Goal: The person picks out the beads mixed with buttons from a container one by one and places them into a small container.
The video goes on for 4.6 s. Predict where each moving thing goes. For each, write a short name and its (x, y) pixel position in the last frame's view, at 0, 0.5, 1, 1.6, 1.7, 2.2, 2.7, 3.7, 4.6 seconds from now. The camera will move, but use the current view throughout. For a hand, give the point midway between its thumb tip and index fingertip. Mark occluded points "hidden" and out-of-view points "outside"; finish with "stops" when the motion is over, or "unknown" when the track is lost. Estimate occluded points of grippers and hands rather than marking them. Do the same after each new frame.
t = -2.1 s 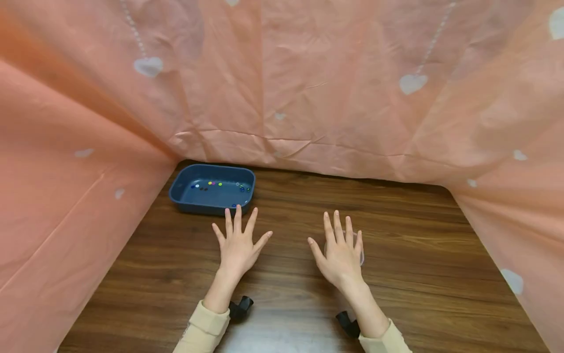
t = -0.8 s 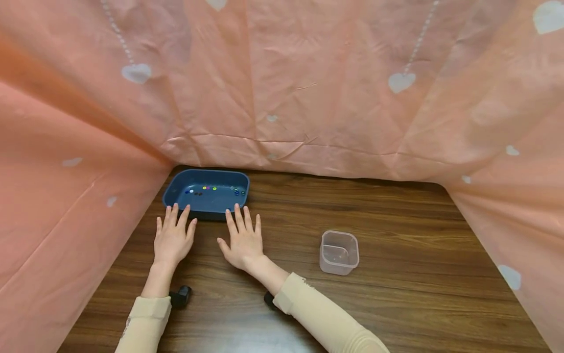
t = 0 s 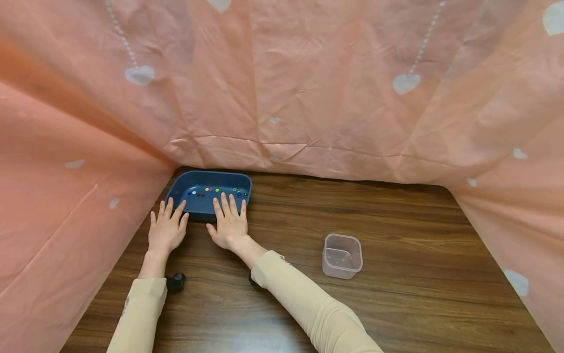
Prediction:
blue plastic tray: (210, 195) (209, 195) (211, 196) (213, 198) (213, 199) (216, 202) (221, 205) (231, 212) hidden

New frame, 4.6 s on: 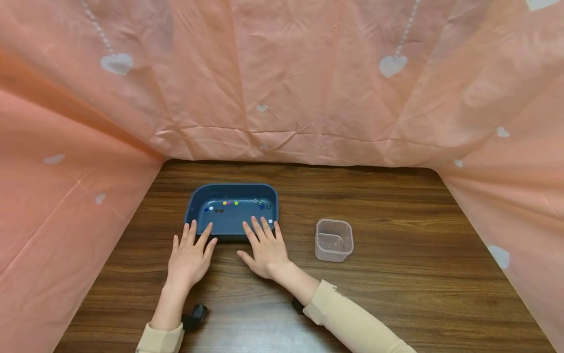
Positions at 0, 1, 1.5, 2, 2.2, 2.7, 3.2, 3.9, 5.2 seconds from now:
blue plastic tray: hidden (246, 219) (251, 224) (256, 229) stops

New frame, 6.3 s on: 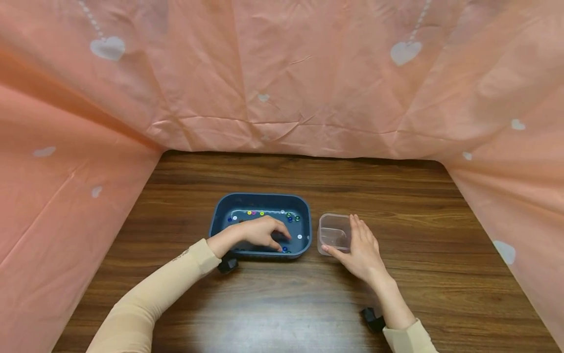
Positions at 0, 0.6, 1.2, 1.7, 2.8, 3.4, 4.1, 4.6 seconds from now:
blue glass bead: (285, 249) (285, 249) (285, 249) (286, 247) (285, 245) (288, 239) (294, 228) (303, 227)
left hand: (291, 245) (293, 249) (293, 251) (294, 252) (293, 248) (293, 241) (303, 230) (312, 231)

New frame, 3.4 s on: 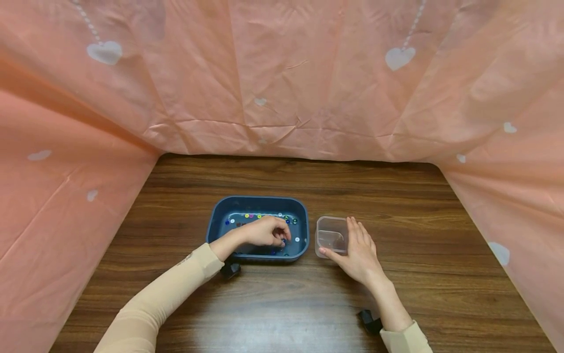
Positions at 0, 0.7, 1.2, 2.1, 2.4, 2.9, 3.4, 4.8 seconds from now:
blue glass bead: (285, 241) (292, 231) (300, 229) (318, 225) (322, 224) (331, 227) (333, 234) hidden
left hand: (291, 244) (300, 233) (309, 233) (328, 227) (333, 226) (340, 228) stops

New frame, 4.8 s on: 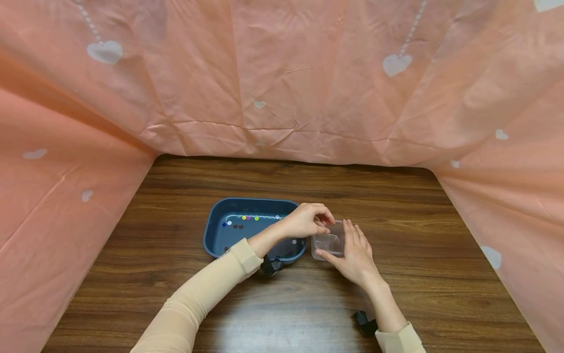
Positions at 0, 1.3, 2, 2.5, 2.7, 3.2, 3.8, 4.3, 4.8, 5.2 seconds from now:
left hand: (336, 228) (316, 213) (307, 208) (300, 206) (297, 206) (293, 208) (295, 213) (295, 218) (294, 226) (293, 227)

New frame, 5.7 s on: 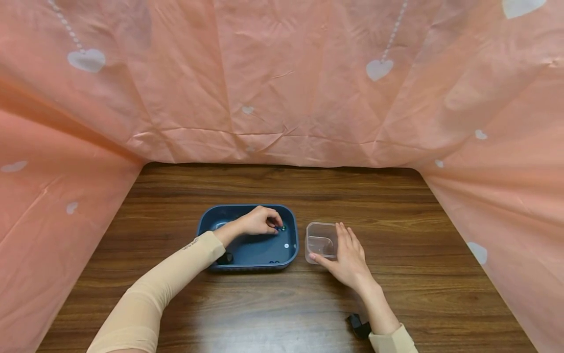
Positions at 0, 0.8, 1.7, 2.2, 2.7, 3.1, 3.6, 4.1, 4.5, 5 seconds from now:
blue glass bead: (277, 228) (278, 230) (277, 230) (280, 228) (281, 226) (282, 224) (286, 218) (287, 215) (291, 215) (301, 217)
left hand: (285, 230) (284, 231) (285, 231) (285, 228) (286, 226) (287, 225) (292, 220) (294, 217) (299, 217) (308, 218)

